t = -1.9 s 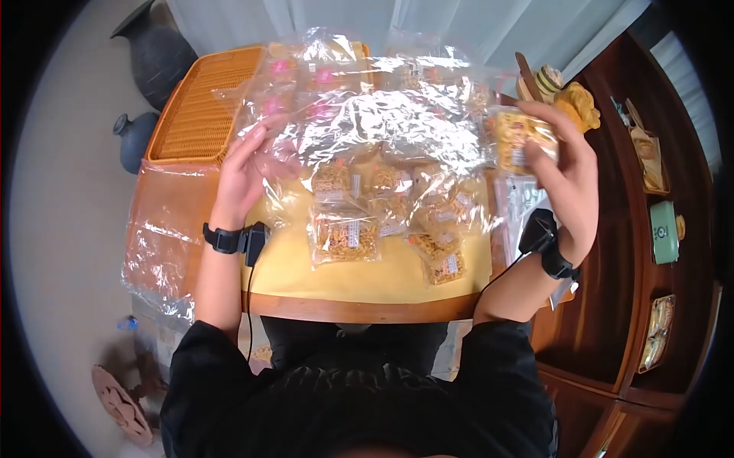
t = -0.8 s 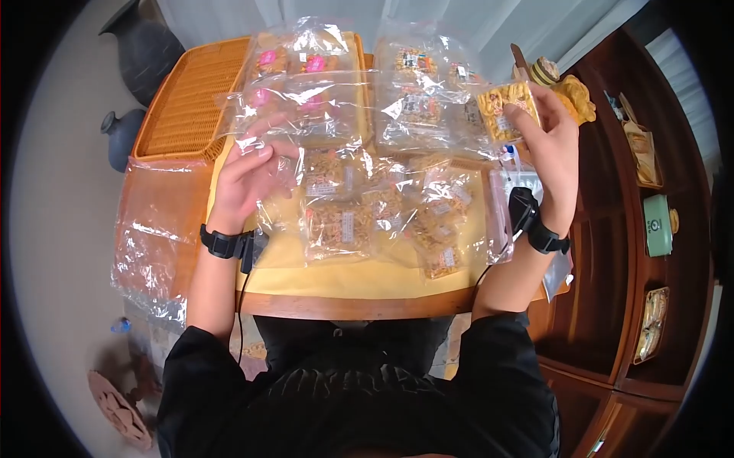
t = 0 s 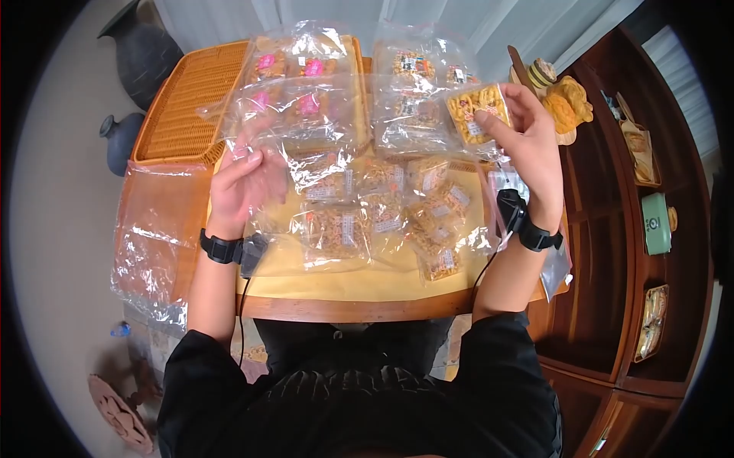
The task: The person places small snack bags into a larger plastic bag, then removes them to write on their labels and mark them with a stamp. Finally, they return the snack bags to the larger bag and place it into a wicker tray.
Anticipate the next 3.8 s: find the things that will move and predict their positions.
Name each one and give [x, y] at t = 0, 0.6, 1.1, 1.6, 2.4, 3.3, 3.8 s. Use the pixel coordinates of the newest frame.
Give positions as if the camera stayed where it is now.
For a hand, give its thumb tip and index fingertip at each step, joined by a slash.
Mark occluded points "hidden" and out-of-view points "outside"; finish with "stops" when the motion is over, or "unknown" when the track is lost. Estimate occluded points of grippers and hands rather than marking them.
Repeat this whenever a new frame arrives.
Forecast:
large clear plastic bag: [361, 166] [352, 162] [343, 168] [328, 169] [332, 165] [353, 171] [355, 169]
small yellow snack bag: [478, 114] [496, 138] [465, 155] [467, 180] [428, 154] [446, 184] [394, 141]
left hand: [251, 154]/[270, 114] [239, 141]/[250, 107] [239, 150]/[250, 110] [213, 148]/[215, 109] [252, 135]/[258, 108] [251, 144]/[259, 108] [276, 155]/[289, 120]
right hand: [480, 116]/[488, 95] [503, 137]/[500, 114] [474, 154]/[470, 134] [466, 179]/[458, 155] [451, 152]/[432, 109] [459, 196]/[427, 126] [412, 154]/[405, 85]

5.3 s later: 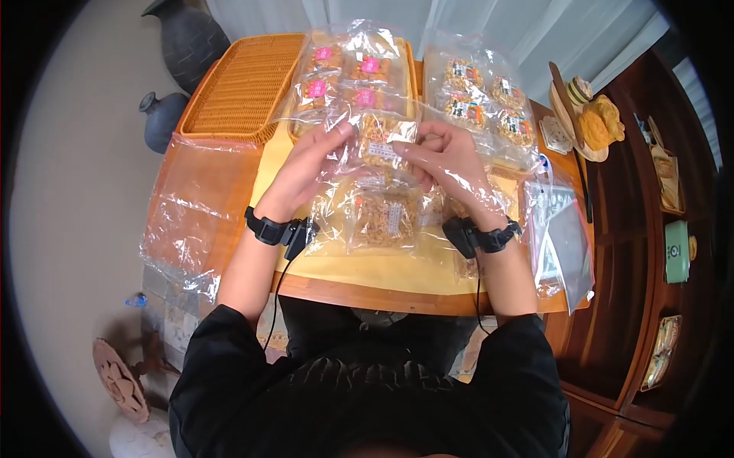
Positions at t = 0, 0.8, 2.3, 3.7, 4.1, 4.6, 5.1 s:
large clear plastic bag: [396, 177] [373, 170] [319, 253] [315, 250] [313, 228] [311, 214] [313, 212]
small yellow snack bag: [385, 140] [254, 103] [266, 211] [266, 206] [234, 202] [227, 203] [224, 204]
small yellow snack bag: hidden hidden [350, 243] [278, 281] [263, 267] [264, 266] [258, 267]
left hand: [349, 128]/[364, 126] [248, 121]/[270, 111] [250, 236]/[265, 219] [261, 248]/[267, 215] [237, 239]/[245, 210] [234, 234]/[241, 208] [234, 234]/[239, 209]
right hand: [397, 149]/[409, 145] [528, 137]/[520, 127] [353, 244]/[370, 242] [318, 314]/[283, 289] [428, 175]/[415, 174] [367, 185]/[358, 152] [379, 182]/[371, 147]

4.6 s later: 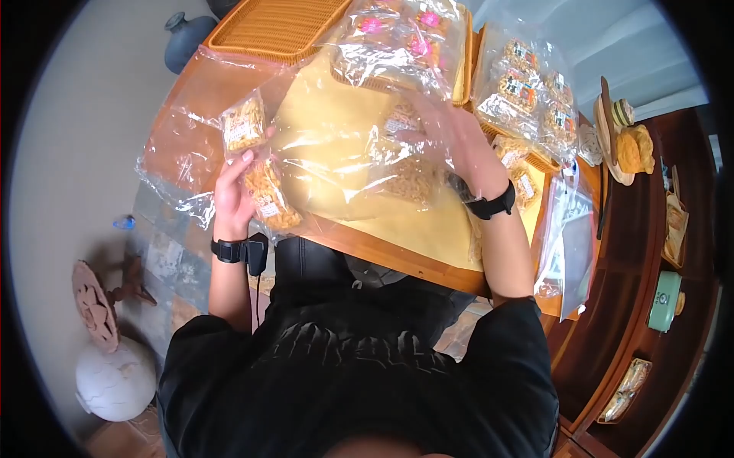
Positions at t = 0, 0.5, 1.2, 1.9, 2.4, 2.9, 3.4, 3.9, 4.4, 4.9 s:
large clear plastic bag: [338, 149] [338, 148] [341, 147] [338, 179] [327, 155] [323, 150] [321, 159] [318, 160] [307, 158] [299, 154]
small yellow snack bag: [243, 124] [238, 125] [242, 127] [267, 147] [252, 118] stops
small yellow snack bag: [270, 197] [262, 198] [265, 199] [279, 220] [259, 189] [260, 186] [254, 183] stops
small yellow snack bag: hidden hidden [434, 119] [332, 145] [304, 116] stops
small yellow snack bag: [457, 170] [457, 170] [457, 170] [457, 170] [457, 170] [457, 170] [458, 145] [446, 161] [400, 144] [342, 164]
left hand: [248, 153]/[261, 127] [248, 154]/[258, 129] [250, 156]/[263, 130] [275, 177]/[281, 151] [256, 143]/[248, 122] [292, 197]/[277, 153] [381, 197]/[404, 173] [376, 178]/[390, 168] [378, 188]/[391, 172] [340, 213]/[336, 180]
right hand: [408, 132]/[406, 95] [420, 132]/[422, 94] [463, 106]/[468, 90] [379, 155]/[374, 144] [455, 147]/[457, 143] [475, 152]/[479, 124] [483, 126]/[486, 124] [453, 174]/[468, 146] [393, 142]/[390, 128] [330, 174]/[317, 147]

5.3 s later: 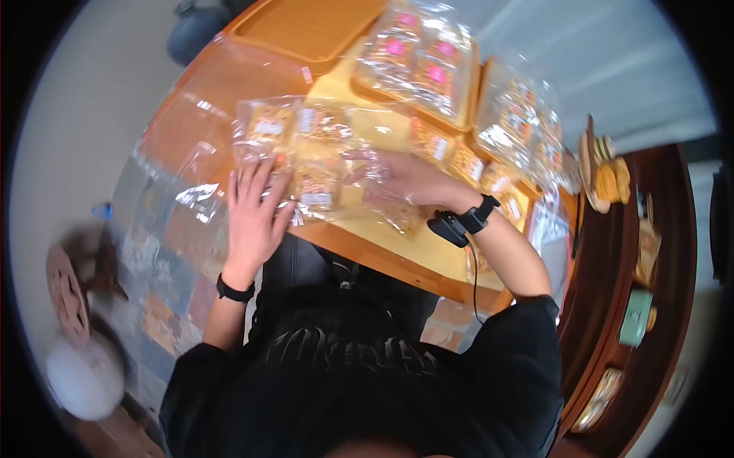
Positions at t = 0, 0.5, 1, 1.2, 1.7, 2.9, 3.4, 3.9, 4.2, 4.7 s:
small white label sticker: hidden hidden hidden hidden hidden [551, 264] [558, 272] [566, 282] [522, 227] hidden
left hand: [290, 203]/[287, 174] [282, 187]/[286, 160] [431, 255]/[441, 242] [440, 272]/[451, 264] [498, 291]/[500, 281] [539, 263]/[539, 259] [540, 265]/[537, 260] [515, 301]/[534, 286] [307, 185]/[298, 160] [330, 194]/[306, 151]
right hand: [365, 183]/[347, 162] [581, 267]/[578, 261] [559, 229]/[561, 227] [559, 209]/[562, 206] [563, 275]/[561, 279] [549, 267]/[552, 266] [567, 279]/[569, 275] [564, 290]/[566, 284] [523, 237]/[534, 216] [327, 169]/[333, 161]

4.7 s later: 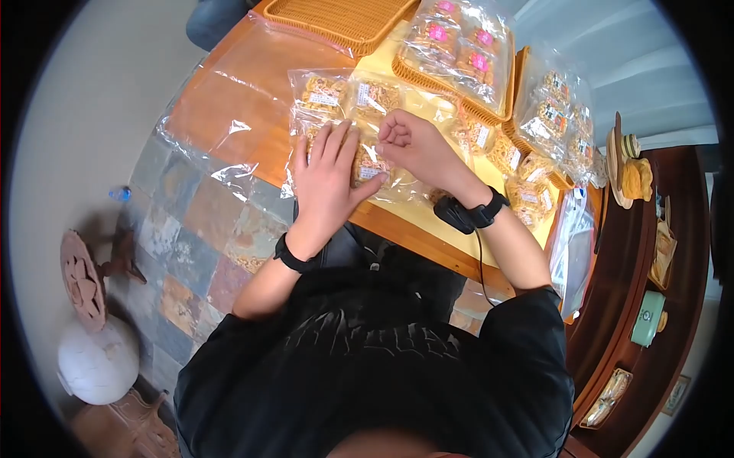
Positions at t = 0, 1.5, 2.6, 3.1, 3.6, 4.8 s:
black and clear pen: hidden hidden [569, 227] [429, 232] [425, 138] [412, 134]
left hand: [380, 175]/[357, 130] [380, 177]/[377, 142] [375, 188]/[358, 140] [386, 253]/[387, 239] [376, 184]/[374, 164] [371, 180]/[367, 161]
right hand: [377, 149]/[384, 142] [588, 203]/[588, 207] [620, 259]/[616, 247] [382, 226]/[370, 214] [370, 130]/[379, 133] [368, 136]/[385, 141]

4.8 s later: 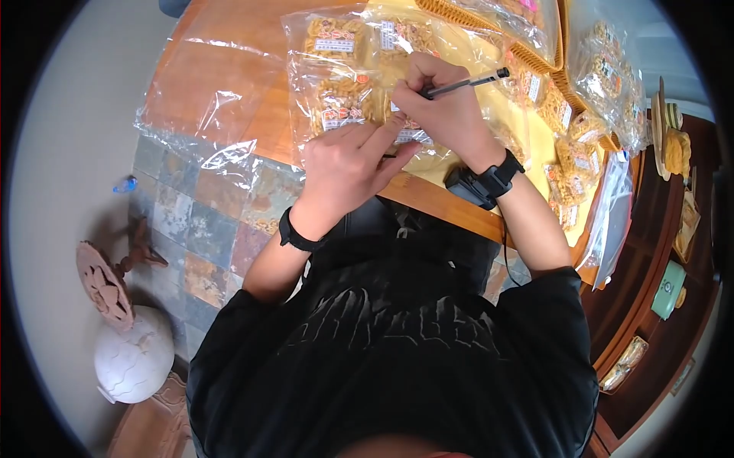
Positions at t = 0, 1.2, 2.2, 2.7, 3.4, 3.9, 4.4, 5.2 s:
black and clear pen: [456, 86] [460, 83] [517, 78] [514, 186] [575, 231] [627, 173] hidden hidden
small red stamp: hidden hidden hidden hidden hidden hidden [631, 148] [511, 223]
left hand: [406, 146]/[399, 123] [411, 147]/[400, 122] [415, 149]/[401, 116] [460, 206]/[440, 144] [517, 242]/[525, 208] [490, 214]/[497, 204] [489, 214]/[497, 205] [444, 237]/[438, 213]
right hand: [397, 90]/[422, 95] [401, 88]/[426, 93] [438, 54]/[463, 77] [472, 161]/[461, 182] [590, 234]/[592, 226] [624, 179]/[626, 168] [634, 151]/[635, 145] [493, 223]/[497, 211]

